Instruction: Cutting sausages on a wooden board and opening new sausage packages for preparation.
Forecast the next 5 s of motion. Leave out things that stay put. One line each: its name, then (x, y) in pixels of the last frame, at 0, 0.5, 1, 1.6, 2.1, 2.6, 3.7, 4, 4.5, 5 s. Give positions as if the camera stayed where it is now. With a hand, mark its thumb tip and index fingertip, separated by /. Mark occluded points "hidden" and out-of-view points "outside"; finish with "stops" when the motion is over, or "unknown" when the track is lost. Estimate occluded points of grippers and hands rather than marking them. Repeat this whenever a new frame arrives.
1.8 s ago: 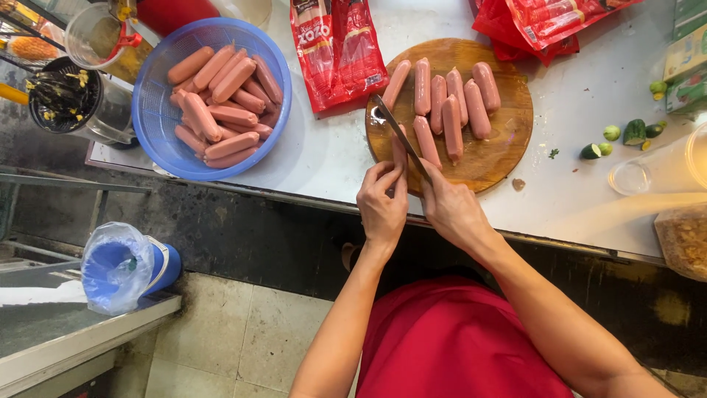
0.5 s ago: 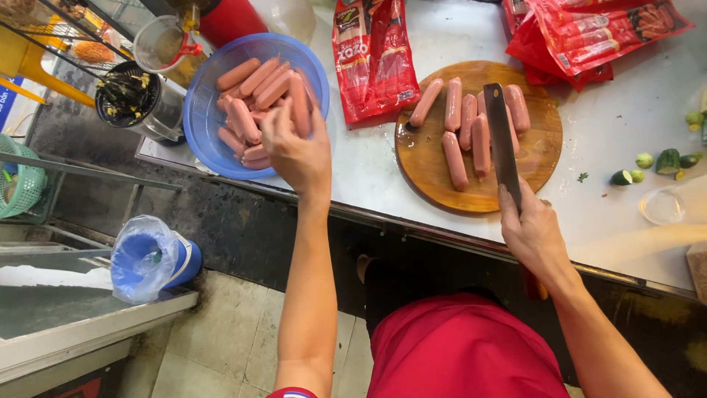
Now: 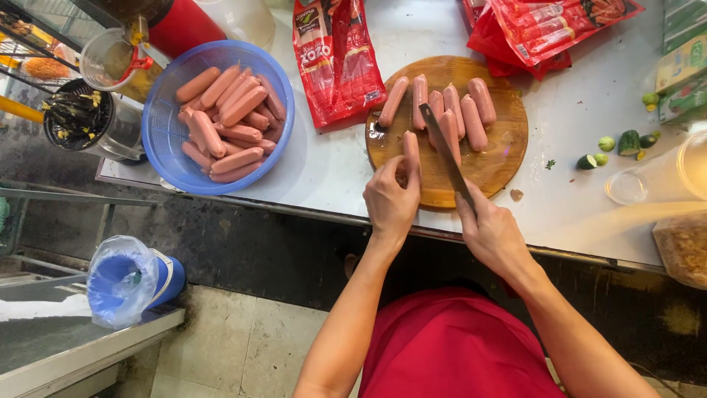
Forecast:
long kitchen knife: (446, 155) (412, 148) (406, 157) (432, 156) (414, 159) (400, 158) (460, 141) (454, 148) (444, 151) (419, 158)
pink sausage: (412, 158) (406, 161) (404, 160) (401, 159) (398, 161) (395, 162) (273, 117) (237, 104) stops
pink sausage: (393, 101) (393, 101) (393, 101) (393, 101) (393, 101) (393, 101) (393, 101) (395, 94) (417, 157) (408, 163)
left hand: (416, 163)/(406, 155) (411, 181)/(412, 169) (408, 192)/(408, 180) (414, 173)/(403, 172) (401, 174)/(400, 161) (401, 185)/(399, 176) (291, 108)/(268, 97) (398, 105)/(399, 82) (416, 156)/(409, 156) (411, 168)/(409, 164)
right hand: (461, 199)/(461, 176) (435, 192)/(431, 165) (431, 200)/(425, 174) (449, 200)/(448, 181) (436, 199)/(432, 176) (425, 197)/(420, 169) (468, 186)/(468, 173) (465, 190)/(466, 174) (458, 195)/(459, 180) (439, 199)/(436, 175)

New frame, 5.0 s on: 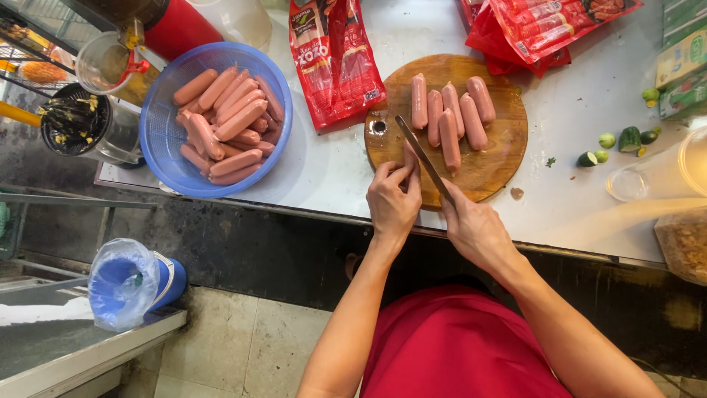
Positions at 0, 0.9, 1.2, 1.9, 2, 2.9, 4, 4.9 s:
long kitchen knife: (423, 158) (405, 161) (433, 153) (409, 146) (414, 150) (456, 136) (435, 150) (415, 156)
pink sausage: (412, 164) (408, 159) (402, 156) (406, 161) (407, 164) (406, 151) (175, 125) (175, 125)
pink sausage: (419, 101) (419, 101) (419, 101) (419, 101) (419, 101) (419, 101) (420, 155) (417, 148)
left hand: (415, 168)/(413, 164) (409, 191)/(410, 180) (410, 168)/(402, 166) (410, 182)/(410, 173) (409, 183)/(407, 173) (420, 162)/(404, 150) (423, 161)/(422, 141) (414, 180)/(415, 167)
right hand: (444, 201)/(440, 176) (433, 208)/(428, 180) (450, 201)/(450, 180) (432, 189)/(426, 164) (434, 196)/(430, 170) (466, 188)/(465, 174) (454, 195)/(453, 172) (437, 199)/(433, 172)

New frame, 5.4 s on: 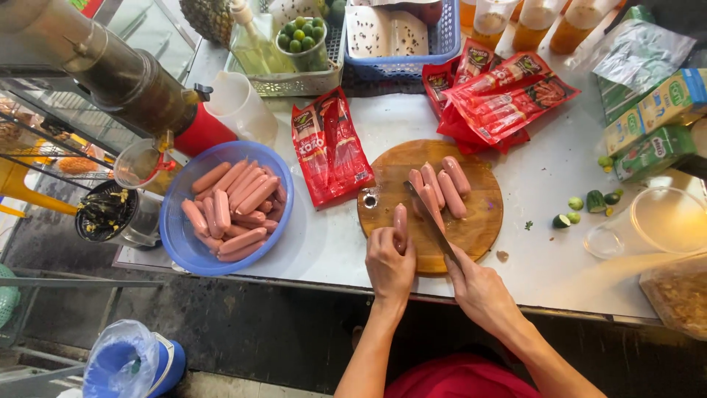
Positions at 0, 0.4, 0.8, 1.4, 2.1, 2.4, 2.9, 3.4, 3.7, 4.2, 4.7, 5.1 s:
long kitchen knife: (432, 224) (423, 220) (410, 213) (405, 222) (450, 201) (460, 194) (454, 213) (408, 222) (396, 211) (394, 223) (417, 216) (405, 220)
pink sausage: (400, 227) (403, 223) (402, 224) (400, 215) (286, 189) (250, 210) stops
pink sausage: (415, 186) (415, 186) (415, 186) (415, 186) (415, 186) (415, 186) (400, 205) (393, 223) stops
left hand: (410, 238)/(399, 239) (403, 228)/(396, 227) (406, 234)/(405, 225) (403, 241)/(403, 230) (296, 195)/(281, 183) (407, 195)/(397, 184) (409, 211)/(398, 194) (398, 230)/(397, 221) (398, 242)/(397, 230) (395, 246)/(394, 232) (399, 226)/(387, 225) (394, 228)/(392, 214)
right hand: (449, 263)/(447, 246) (442, 258)/(440, 240) (428, 250)/(424, 227) (425, 257)/(421, 232) (458, 241)/(460, 230) (467, 234)/(468, 218) (466, 253)/(466, 238) (429, 260)/(425, 239) (420, 247)/(414, 223) (420, 264)/(415, 238) (434, 257)/(433, 243) (424, 255)/(421, 236)

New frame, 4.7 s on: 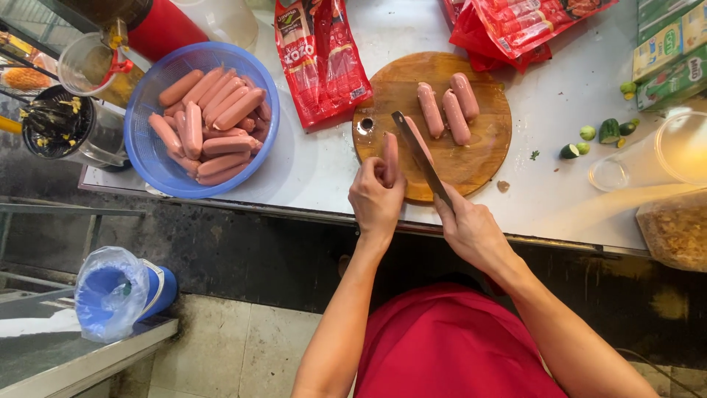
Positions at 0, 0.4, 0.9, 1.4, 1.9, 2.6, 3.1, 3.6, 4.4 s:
long kitchen knife: (421, 157) (406, 161) (390, 155) (387, 158) (444, 150) (439, 148) (395, 134) (398, 153) (422, 145)
pink sausage: (390, 159) (390, 164) (387, 162) (390, 159) (262, 129) (165, 108) stops
pink sausage: (419, 140) (419, 140) (419, 140) (419, 140) (419, 140) (402, 151) (396, 154) (397, 145) (400, 149)
left hand: (400, 169)/(385, 167) (394, 170)/(392, 154) (389, 185)/(388, 173) (389, 189)/(389, 178) (286, 117)/(286, 135) (411, 164)/(402, 141) (402, 175)/(403, 166) (396, 177)/(397, 167) (400, 162)/(393, 168)
right hand: (438, 202)/(437, 187) (427, 201)/(423, 180) (414, 197)/(407, 170) (413, 201)/(406, 174) (457, 192)/(455, 177) (453, 195)/(453, 179) (421, 177)/(418, 160) (421, 192)/(417, 173) (438, 188)/(437, 175)

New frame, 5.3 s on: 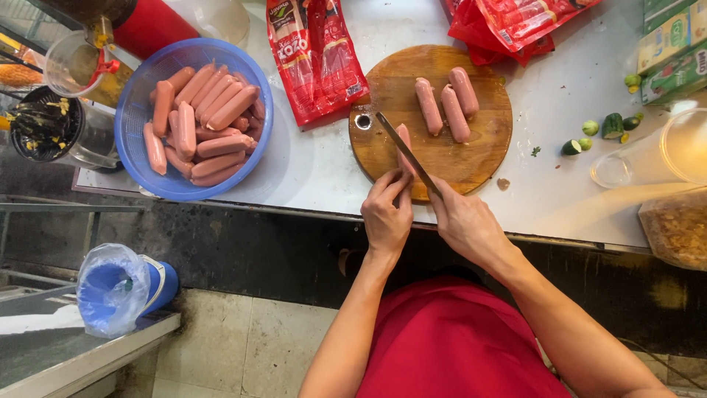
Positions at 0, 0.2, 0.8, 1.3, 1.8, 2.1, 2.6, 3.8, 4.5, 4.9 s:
long kitchen knife: (408, 154) (400, 152) (455, 145) (485, 138) (417, 148) (395, 133) (398, 153) (412, 142) (401, 151) (435, 136)
pink sausage: (404, 150) (402, 147) (246, 106) (178, 76) stops
pink sausage: (429, 106) (429, 106) (429, 106) (434, 95) (398, 150) (394, 149) (396, 147) (401, 152) (399, 143) (399, 144)
left hand: (405, 183)/(407, 172) (403, 183)/(405, 171) (250, 116)/(237, 114) (452, 102)/(432, 92) (402, 159)/(403, 152) (399, 174)/(398, 165) (396, 179)/(396, 165) (399, 165)/(397, 153) (397, 172)/(398, 159) (409, 158)/(393, 152)
right hand: (433, 196)/(427, 172) (430, 197)/(424, 175) (464, 189)/(466, 184) (491, 184)/(491, 182) (439, 190)/(435, 172) (419, 174)/(415, 157) (423, 196)/(418, 173) (431, 186)/(429, 167) (425, 194)/(421, 166) (447, 185)/(446, 173)

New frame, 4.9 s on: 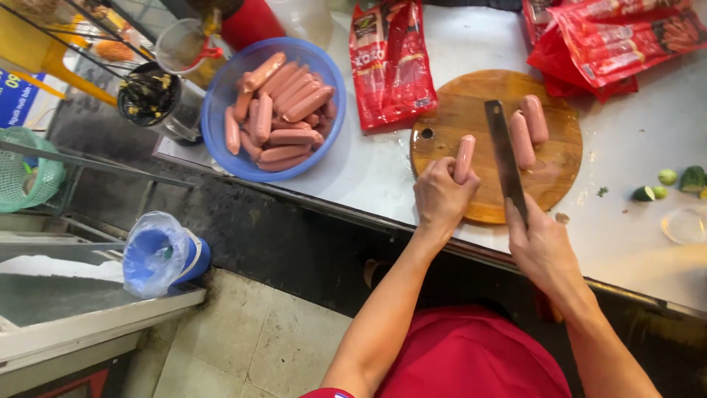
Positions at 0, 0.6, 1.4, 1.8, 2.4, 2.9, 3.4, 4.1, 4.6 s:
long kitchen knife: (505, 157) (570, 144) (503, 163) (472, 146) (466, 166) (498, 161) (483, 161) (474, 166) (510, 155)
pink sausage: (464, 159) (262, 89) stops
pink sausage: (521, 139) (521, 139) (469, 159) (467, 161) (466, 158) (459, 155) (468, 167) (467, 165) (473, 159)
left hand: (472, 175)/(456, 167) (489, 122)/(472, 111) (474, 170)/(476, 159) (471, 185)/(472, 175) (463, 192)/(467, 179) (472, 172)/(457, 160) (470, 177)/(470, 165) (463, 197)/(467, 182) (482, 171)/(465, 161)
right hand: (510, 208)/(509, 196) (560, 194)/(557, 192) (512, 207)/(515, 187) (490, 192)/(488, 168) (482, 211)/(480, 185) (507, 207)/(509, 192) (497, 205)/(496, 183) (490, 213)/(488, 188) (515, 202)/(514, 195)

